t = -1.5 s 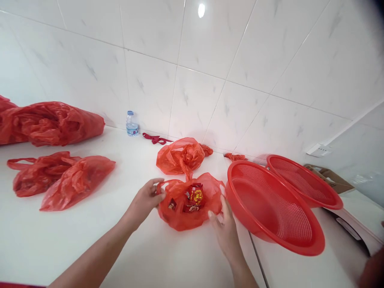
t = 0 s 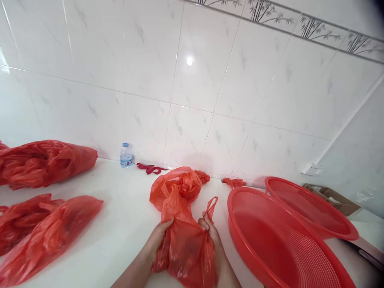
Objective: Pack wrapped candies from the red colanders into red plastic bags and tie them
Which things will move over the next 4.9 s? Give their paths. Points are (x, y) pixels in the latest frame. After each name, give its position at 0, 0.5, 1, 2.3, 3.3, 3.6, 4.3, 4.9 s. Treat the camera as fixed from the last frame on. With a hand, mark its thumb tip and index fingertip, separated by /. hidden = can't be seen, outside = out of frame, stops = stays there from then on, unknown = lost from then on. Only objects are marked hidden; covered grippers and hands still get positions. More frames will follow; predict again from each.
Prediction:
red plastic bag with candies: (186, 248) (183, 233) (181, 221) (190, 257) (191, 255) (190, 236) (185, 281) (60, 218)
right hand: (207, 211)/(204, 225) (213, 186)/(206, 186) (200, 211)/(190, 211) (200, 217)/(193, 222) (202, 220)/(197, 213) (216, 216)/(217, 215) (180, 253)/(185, 256) (181, 238)/(185, 246)

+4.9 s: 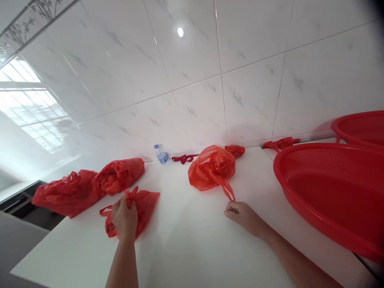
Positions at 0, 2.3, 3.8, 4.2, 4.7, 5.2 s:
red plastic bag with candies: (133, 210) (127, 215) stops
empty red plastic bag: (220, 174) (226, 192) (223, 200) (222, 201) (225, 198) (227, 201)
left hand: (132, 202)/(124, 199) (199, 190)/(198, 184) (197, 199)/(196, 194) (202, 200)/(199, 193) (199, 196)/(193, 190) (193, 191)/(198, 189)
right hand: (226, 212)/(232, 218) (242, 199)/(245, 206) (254, 190)/(256, 186) (240, 217)/(240, 210) (255, 197)/(256, 199) (264, 189)/(263, 191)

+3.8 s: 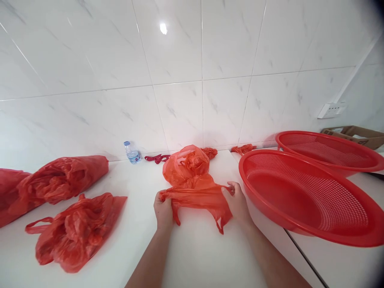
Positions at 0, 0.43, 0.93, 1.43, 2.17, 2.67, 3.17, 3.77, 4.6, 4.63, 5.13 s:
empty red plastic bag: (197, 198) (195, 199) (199, 197) (201, 199) (207, 195) (192, 200) (196, 213) (194, 210) (202, 212) (202, 212) (205, 212)
left hand: (171, 199)/(170, 194) (176, 199)/(174, 193) (173, 196)/(168, 190) (168, 191)/(173, 189) (182, 192)/(188, 191) (163, 202)/(156, 194) (186, 215)/(184, 207) (186, 222)/(187, 211) (171, 193)/(163, 185) (171, 193)/(162, 186) (182, 199)/(180, 194)
right hand: (224, 187)/(225, 184) (211, 213)/(211, 206) (224, 193)/(224, 195) (231, 186)/(230, 188) (205, 203)/(198, 202) (207, 206)/(206, 193) unknown

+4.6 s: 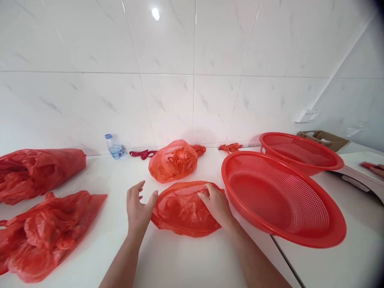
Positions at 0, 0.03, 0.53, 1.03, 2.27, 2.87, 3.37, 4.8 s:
empty red plastic bag: (187, 209) (188, 209) (191, 209) (193, 206) (186, 220) (186, 216) (194, 218) (192, 216)
left hand: (156, 191)/(147, 183) (156, 191)/(147, 183) (168, 197)/(166, 191) (146, 191)/(153, 186) (188, 236)/(199, 238) (191, 232)/(201, 213) unknown
right hand: (200, 193)/(203, 190) (201, 192)/(203, 190) (198, 195)/(197, 189) (181, 210)/(183, 210) (212, 217)/(206, 204) (223, 232)/(221, 215) (238, 234)/(235, 214) unknown

